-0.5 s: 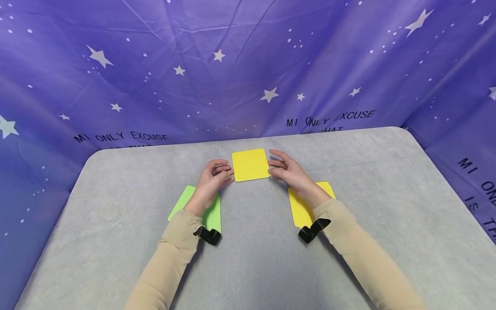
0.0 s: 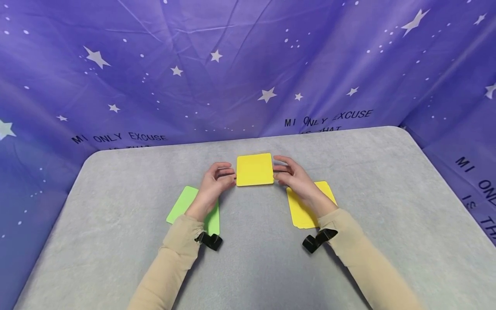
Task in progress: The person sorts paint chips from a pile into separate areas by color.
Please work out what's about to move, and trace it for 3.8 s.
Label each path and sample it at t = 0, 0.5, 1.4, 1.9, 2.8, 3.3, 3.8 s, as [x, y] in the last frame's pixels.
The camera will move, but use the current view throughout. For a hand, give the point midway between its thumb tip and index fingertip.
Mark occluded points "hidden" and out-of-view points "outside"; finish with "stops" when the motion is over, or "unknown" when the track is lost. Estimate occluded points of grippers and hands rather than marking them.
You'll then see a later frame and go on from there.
yellow paint chip: [255, 170] [259, 176] [272, 187] [281, 192] [309, 198] [314, 205] [313, 205]
left hand: [236, 173] [242, 181] [254, 189] [263, 194] [292, 199] [302, 205] [270, 206]
right hand: [278, 166] [280, 175] [294, 183] [304, 189] [334, 194] [351, 197] [360, 200]

